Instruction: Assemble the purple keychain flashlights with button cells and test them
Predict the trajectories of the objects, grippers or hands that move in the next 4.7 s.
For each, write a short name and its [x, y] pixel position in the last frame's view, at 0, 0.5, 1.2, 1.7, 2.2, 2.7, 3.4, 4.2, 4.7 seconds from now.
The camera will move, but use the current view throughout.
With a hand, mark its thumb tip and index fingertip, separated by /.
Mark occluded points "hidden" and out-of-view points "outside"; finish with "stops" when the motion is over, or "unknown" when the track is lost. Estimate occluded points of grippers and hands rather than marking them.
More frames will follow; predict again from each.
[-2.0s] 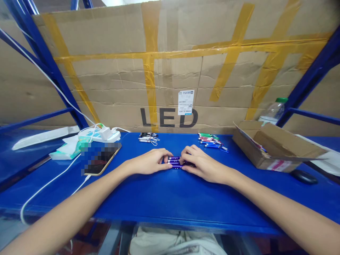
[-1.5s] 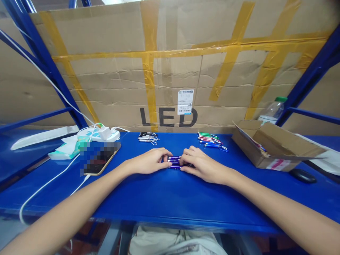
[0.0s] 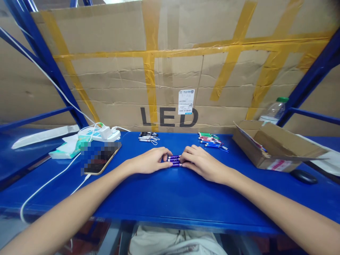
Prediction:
purple keychain flashlight: [176, 165] [177, 165] [177, 165] [178, 166] [178, 168] [176, 164] [184, 151] [185, 154] [187, 154]
left hand: [174, 164]/[173, 158] [175, 168]/[172, 157] [174, 165]/[174, 156] [173, 167]/[173, 157] [175, 164]/[174, 157] [173, 153]/[171, 151] [164, 130]/[169, 139] [154, 126]/[168, 136] [155, 125]/[171, 134]
right hand: [182, 163]/[183, 165] [181, 165]/[182, 165] [181, 166]/[175, 155] [181, 167]/[179, 164] [182, 168]/[182, 168] [181, 166]/[182, 166] [185, 155]/[181, 155] [185, 158]/[184, 160] [188, 158]/[187, 162]

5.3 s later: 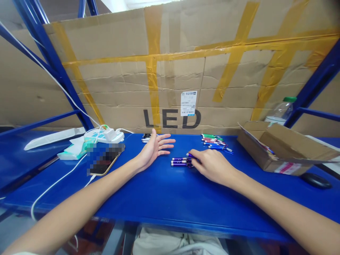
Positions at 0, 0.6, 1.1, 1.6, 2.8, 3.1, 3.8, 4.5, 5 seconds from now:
right hand: [194, 158]/[192, 160] [195, 157]/[193, 158] [195, 156]/[194, 157] [195, 154]/[195, 154] [197, 152]/[193, 149] stops

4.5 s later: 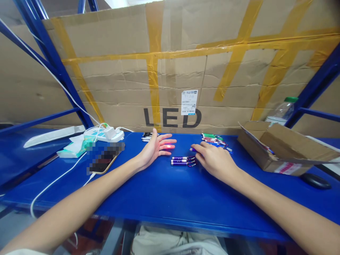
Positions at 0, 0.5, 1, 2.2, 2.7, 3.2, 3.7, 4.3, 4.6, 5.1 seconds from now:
purple keychain flashlight: [193, 149] [193, 149] [192, 150] [193, 150] [193, 150] [191, 153] [191, 152] [189, 158] [186, 170] [187, 178]
right hand: [197, 152]/[193, 148] [197, 152]/[192, 148] [195, 153]/[190, 148] [198, 153]/[193, 149] [196, 155]/[192, 149] [195, 157]/[190, 153] [195, 157]/[193, 155] [191, 161]/[190, 160] [185, 174]/[188, 171] [184, 169]/[178, 166]

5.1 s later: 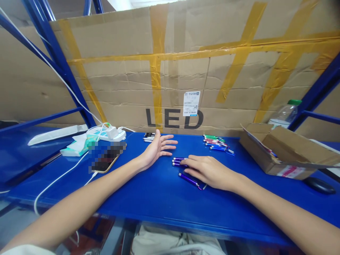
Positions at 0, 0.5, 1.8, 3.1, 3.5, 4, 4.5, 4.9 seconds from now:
purple keychain flashlight: [177, 165] [183, 169] [189, 161] [189, 153] [188, 157] [189, 151] stops
right hand: [185, 170]/[180, 167] [186, 168]/[187, 170] [188, 164]/[187, 164] [191, 158]/[186, 155] [190, 160]/[185, 159] [192, 155]/[186, 150] [193, 154]/[188, 149] [191, 155]/[186, 152]

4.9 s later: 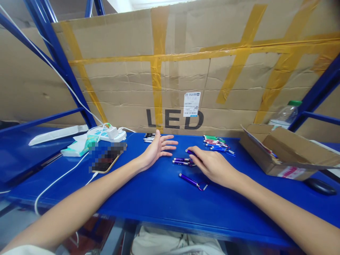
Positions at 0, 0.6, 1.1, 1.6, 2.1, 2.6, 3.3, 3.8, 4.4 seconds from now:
purple keychain flashlight: [190, 152] [187, 154] [188, 152] [187, 153] [186, 154] [187, 155] [186, 176] [189, 178] [189, 178]
purple keychain flashlight: [181, 163] [181, 163] [181, 163] [181, 163] [181, 163] [181, 163] [181, 163] [183, 169] [188, 156]
right hand: [191, 156]/[186, 152] [192, 159]/[183, 154] [192, 158]/[184, 151] [191, 159]/[183, 152] [191, 160]/[182, 153] [191, 160]/[183, 154] [190, 172]/[190, 177] [188, 170]/[187, 170] [190, 160]/[185, 158]

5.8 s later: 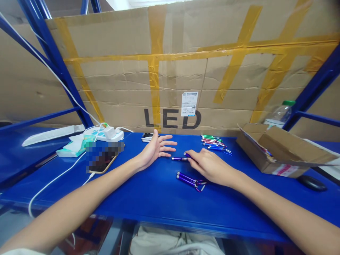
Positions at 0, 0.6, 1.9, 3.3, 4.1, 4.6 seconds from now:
right hand: [188, 159]/[188, 161] [188, 159]/[189, 163] [190, 160]/[188, 162] [189, 159]/[183, 154] [193, 158]/[189, 159] [194, 157]/[190, 155]

